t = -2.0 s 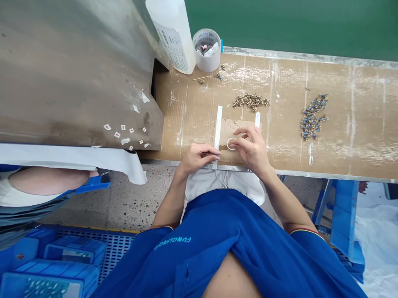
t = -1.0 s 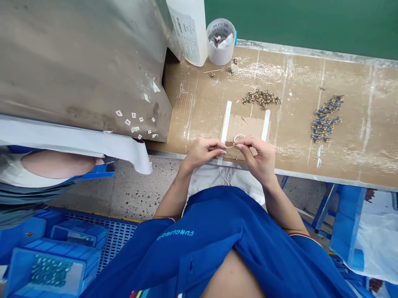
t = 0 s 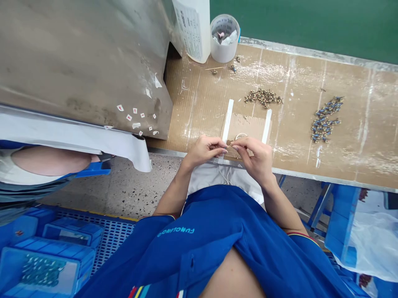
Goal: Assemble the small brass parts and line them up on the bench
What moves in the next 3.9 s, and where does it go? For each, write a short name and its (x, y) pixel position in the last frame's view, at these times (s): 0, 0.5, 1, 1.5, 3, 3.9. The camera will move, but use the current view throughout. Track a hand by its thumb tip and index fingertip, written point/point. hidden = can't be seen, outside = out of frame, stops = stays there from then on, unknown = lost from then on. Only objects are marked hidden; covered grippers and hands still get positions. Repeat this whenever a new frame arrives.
thin wooden glue pick: (229, 147) (250, 137) (244, 139) stops
small brass part: hidden hidden (269, 108) (270, 113) (240, 155) (235, 159)
tiny blue insert: (227, 149) (227, 149) (227, 149) (229, 149) (237, 156) (233, 159)
left hand: (229, 151)/(226, 151) (229, 151)/(225, 151) (229, 151)/(225, 151) (231, 151)/(228, 152) (240, 157)/(233, 161) (235, 158)/(231, 164)
right hand: (234, 145)/(229, 150) (256, 136)/(253, 140) (269, 109)/(268, 111) (272, 116)/(269, 115) (240, 156)/(239, 157) (233, 159)/(238, 164)

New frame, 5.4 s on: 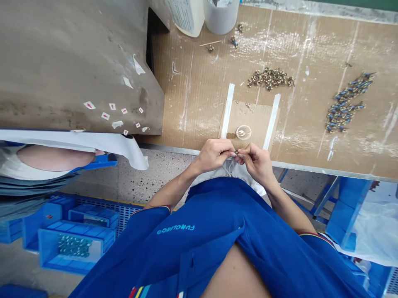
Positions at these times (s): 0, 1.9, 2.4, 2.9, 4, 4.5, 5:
small brass part: (237, 153) (351, 129) (351, 129) (351, 129) hidden hidden hidden
right hand: (236, 152)/(239, 157) (356, 133)/(364, 125) (356, 137)/(367, 128) (363, 136)/(365, 133) (301, 138)/(298, 133) (250, 134)/(246, 135) (248, 126)/(243, 133)

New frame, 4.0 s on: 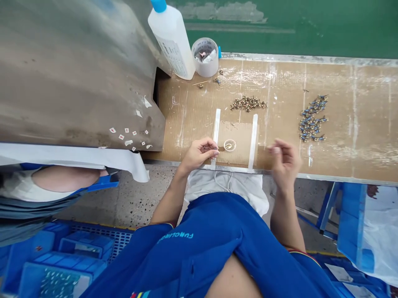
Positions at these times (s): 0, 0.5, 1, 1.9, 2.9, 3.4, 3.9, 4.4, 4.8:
thin wooden glue pick: (232, 146) (231, 146) (230, 146) (225, 151) (224, 151) (231, 146) stops
small brass part: hidden hidden hidden hidden hidden hidden (245, 109) (254, 115) (260, 118)
right hand: (274, 147)/(273, 143) (234, 146)/(231, 147) (232, 140)/(229, 146) (229, 147)/(226, 151) (227, 148)/(223, 152) (235, 144)/(234, 135) (245, 111)/(246, 111) (255, 117)/(253, 117) (263, 119)/(258, 119)

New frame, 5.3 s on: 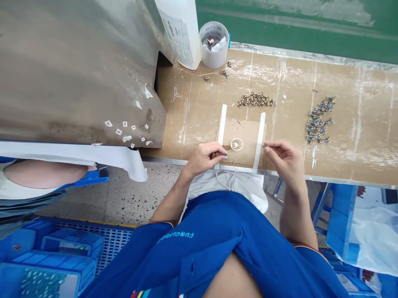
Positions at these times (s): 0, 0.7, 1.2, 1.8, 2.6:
small brass part: (264, 145) (232, 157) (230, 160) (227, 161) (230, 159)
left hand: (228, 156)/(225, 158) (231, 159)/(225, 162) (230, 160)/(226, 163) (224, 161)/(222, 166) (229, 160)/(226, 162)
right hand: (264, 149)/(263, 146) (233, 159)/(232, 159) (229, 160)/(231, 162) (228, 162)/(230, 169) (229, 159)/(229, 161)

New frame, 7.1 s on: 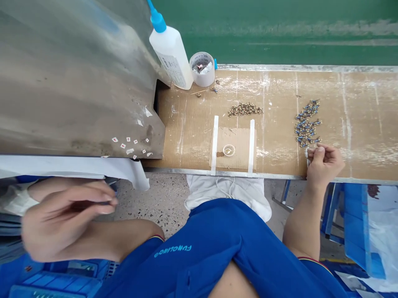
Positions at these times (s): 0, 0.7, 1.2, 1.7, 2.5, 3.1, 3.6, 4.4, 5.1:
thin wooden glue pick: (231, 151) (231, 151) (232, 150) (227, 150) (227, 154) (223, 156) (222, 156) (231, 150) (231, 150)
left hand: (127, 192)/(124, 203) (221, 164)/(220, 163) (216, 160)/(217, 160) (220, 160)/(220, 160) (221, 159)/(222, 161) (221, 159)/(221, 162) (220, 159)/(221, 161) stops
right hand: (318, 147)/(316, 147) (307, 145)/(303, 145) (236, 151)/(234, 149) (229, 147)/(227, 151) (234, 149)/(232, 154) (228, 152)/(225, 156) (225, 154)/(222, 158) (237, 143)/(233, 140) (231, 118)/(229, 120)

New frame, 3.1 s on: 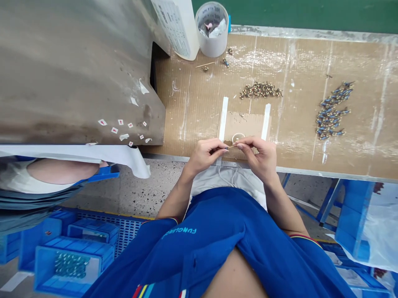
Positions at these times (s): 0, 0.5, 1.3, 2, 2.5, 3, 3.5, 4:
thin wooden glue pick: (232, 147) (231, 146) (241, 140) stops
small brass part: hidden hidden hidden (240, 100) (272, 125) (235, 155) (233, 157) (232, 157)
tiny blue insert: (228, 148) (228, 148) (226, 150) (225, 149) (226, 154) (232, 155) stops
left hand: (230, 150)/(229, 152) (228, 150)/(228, 151) (226, 151)/(227, 151) (225, 151)/(225, 151) (226, 154)/(227, 155) (231, 157)/(230, 159) (231, 157)/(229, 161) (230, 157)/(228, 162)
right hand: (238, 143)/(234, 147) (236, 145)/(231, 149) (250, 132)/(246, 129) (243, 101)/(240, 104) (269, 124)/(270, 125) (235, 156)/(236, 155) (231, 158)/(233, 159) (232, 158)/(234, 164)

